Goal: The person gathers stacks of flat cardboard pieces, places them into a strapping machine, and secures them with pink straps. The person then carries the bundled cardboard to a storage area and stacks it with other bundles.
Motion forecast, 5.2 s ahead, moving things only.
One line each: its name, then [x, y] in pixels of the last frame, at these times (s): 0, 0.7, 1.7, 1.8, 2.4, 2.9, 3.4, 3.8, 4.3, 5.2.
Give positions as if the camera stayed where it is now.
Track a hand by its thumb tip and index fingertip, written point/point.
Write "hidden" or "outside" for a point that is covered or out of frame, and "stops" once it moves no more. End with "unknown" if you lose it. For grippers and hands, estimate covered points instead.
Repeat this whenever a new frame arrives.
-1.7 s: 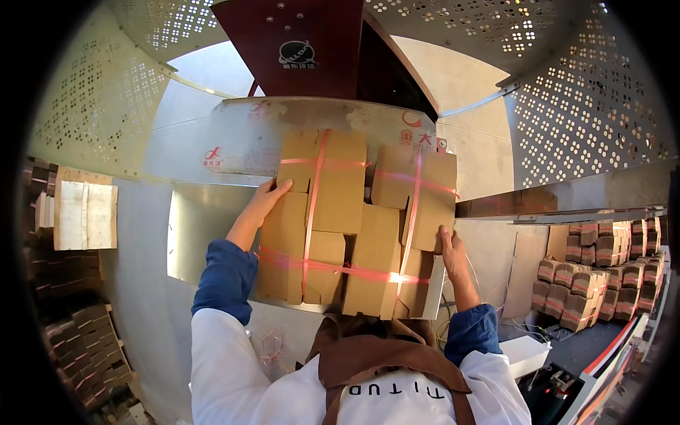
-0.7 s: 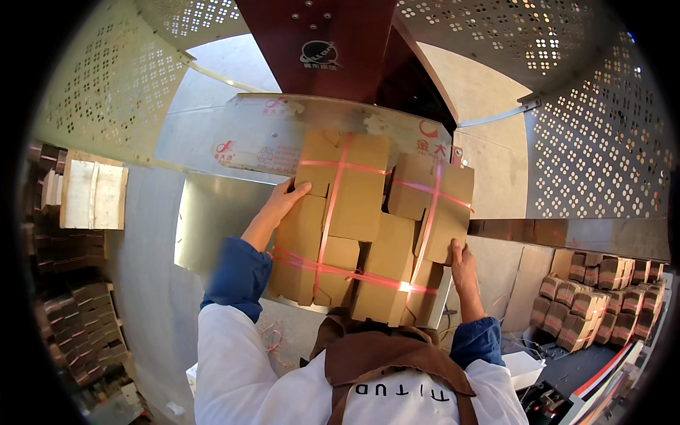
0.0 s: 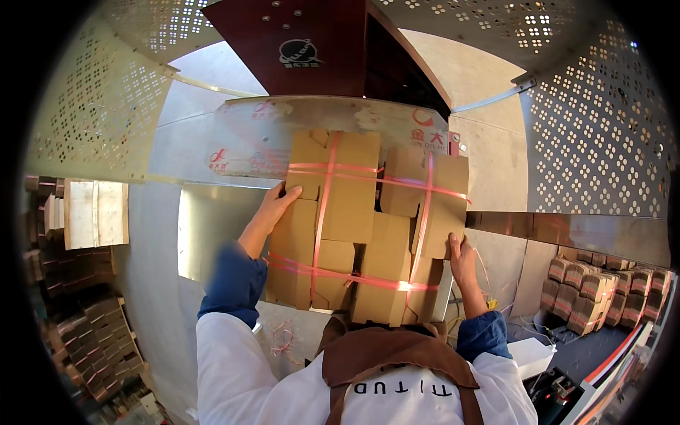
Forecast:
large cardboard bundle with crossed pink straps: [364, 226] [367, 228] [345, 232] [332, 248] [385, 273] hidden hidden hidden [616, 159] [633, 183]
right hand: [453, 235]/[455, 237] [450, 232]/[454, 233] [427, 234]/[411, 232] [412, 251]/[400, 253] [447, 288]/[432, 280] unknown

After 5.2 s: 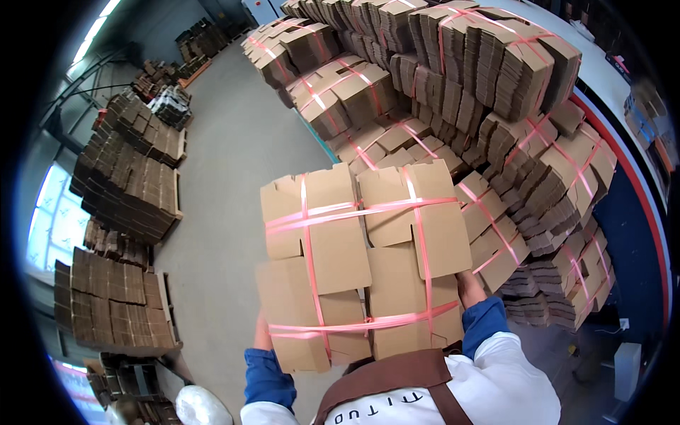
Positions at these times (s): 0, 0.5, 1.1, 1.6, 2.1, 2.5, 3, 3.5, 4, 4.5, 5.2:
large cardboard bundle with crossed pink straps: [364, 263] [395, 181] [397, 154] [393, 157] [389, 143] stops
right hand: [444, 227]/[431, 229] [457, 221]/[450, 222] [453, 200]/[448, 202] [451, 202]/[444, 204] [445, 175]/[454, 184] [445, 175]/[452, 181] [441, 230]/[445, 238] [348, 416]/[349, 420] [334, 423]/outside outside outside

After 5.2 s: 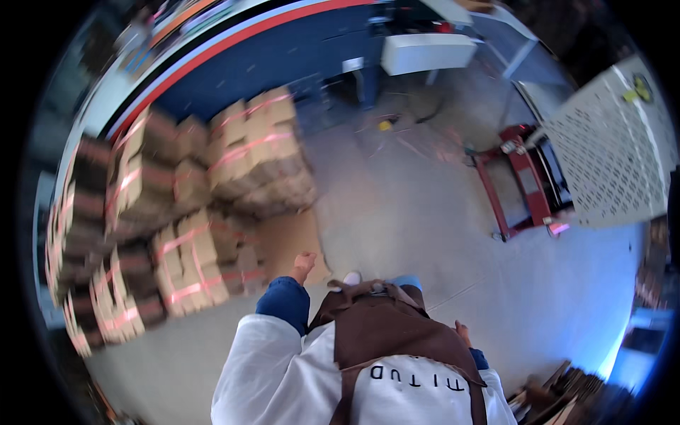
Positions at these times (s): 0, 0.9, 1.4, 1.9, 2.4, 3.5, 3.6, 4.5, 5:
small stack of flat cardboard pieces: hidden [482, 3] [482, 3] [482, 3] [482, 3] [483, 4] [484, 4] [527, 34] [532, 66]
left hand: [315, 255]/[314, 258] [389, 133]/[384, 140] [452, 45]/[447, 52] [471, 17]/[464, 21] [471, 9]/[459, 7] [493, 14]/[473, 3] [494, 15]/[475, 4] [546, 39]/[545, 55] [541, 72]/[534, 71]
right hand: [457, 319]/[452, 324] [480, 113]/[477, 116] [508, 89]/[505, 93] [529, 54]/[527, 57] [505, 9]/[503, 14] [491, 12]/[485, 10] [490, 12]/[485, 10] [514, 44]/[511, 50] [526, 75]/[512, 73]

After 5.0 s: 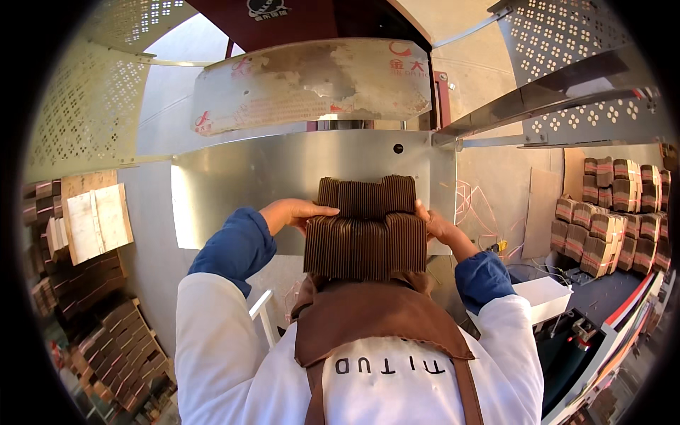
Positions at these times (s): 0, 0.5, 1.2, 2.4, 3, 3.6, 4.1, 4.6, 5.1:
small stack of flat cardboard pieces: [367, 226] [370, 226] [402, 162] [402, 161] [399, 126] [404, 121] [407, 117] stops
left hand: [339, 210]/[334, 224] [344, 210]/[338, 212] [371, 195]/[359, 158] [378, 195]/[358, 167] [373, 157]/[351, 128] [376, 154]/[351, 128] [378, 152]/[355, 124] [381, 149]/[356, 122] [383, 148]/[355, 119]
right hand: [418, 200]/[412, 221] [413, 200]/[413, 215] [428, 198]/[441, 159] [427, 203]/[445, 193] [427, 171]/[442, 154] stops

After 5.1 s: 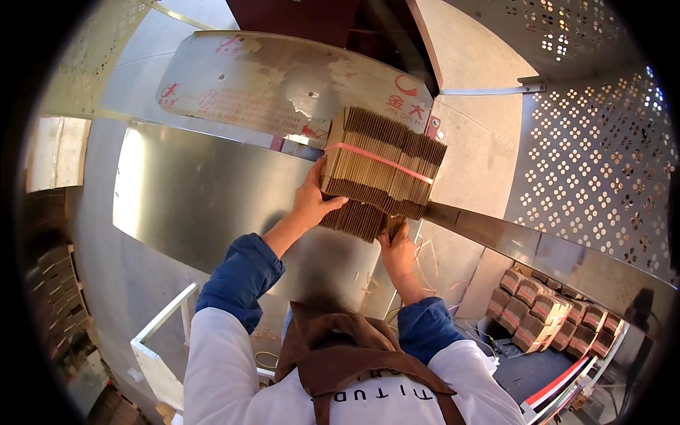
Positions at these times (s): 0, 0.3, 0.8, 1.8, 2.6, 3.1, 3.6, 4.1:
small stack of flat cardboard pieces: [380, 170] [382, 169] [382, 169] [362, 231] [365, 229] [311, 220] [182, 228] [144, 244]
left hand: [343, 198]/[323, 155] [345, 198]/[327, 156] [345, 197]/[327, 154] [317, 202]/[311, 188] [321, 205]/[306, 198] [251, 201]/[251, 190] [184, 231]/[177, 203] [156, 233]/[150, 221]
right hand: [382, 234]/[404, 219] [384, 233]/[404, 221] [382, 234]/[405, 220] [417, 222]/[416, 218] [407, 224]/[411, 230] [364, 224]/[379, 200] [258, 215]/[278, 188] [215, 209]/[224, 197]

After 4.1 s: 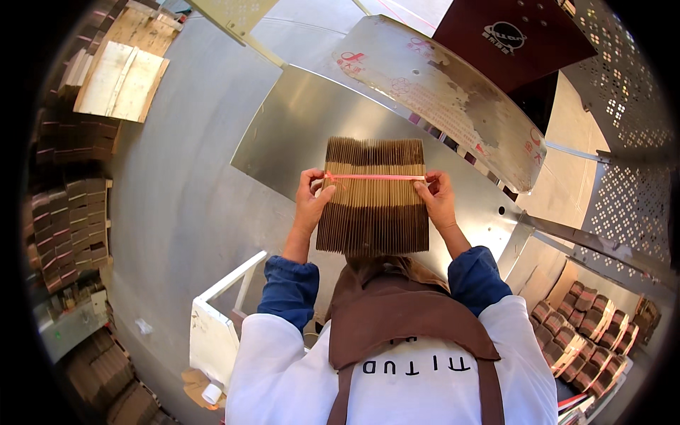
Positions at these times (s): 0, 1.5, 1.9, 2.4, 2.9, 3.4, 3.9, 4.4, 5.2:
small stack of flat cardboard pieces: [374, 194] [510, 225] [515, 236] [480, 232] [303, 169] [307, 185] [307, 185] hidden hidden
left hand: [333, 188]/[322, 174] [494, 234]/[498, 207] [484, 215]/[463, 189] [451, 218]/[432, 197] [293, 161]/[287, 153] [292, 320]/[286, 327] [346, 397]/[353, 397] [367, 422]/[375, 418] [378, 409]/[384, 402]
right hand: [417, 185]/[427, 178] [516, 220]/[503, 212] [532, 239]/[521, 232] [503, 230]/[487, 219] [368, 133]/[366, 134] [366, 176]/[363, 174] [287, 290]/[287, 284] [265, 378]/[261, 368] [259, 383]/[258, 376]

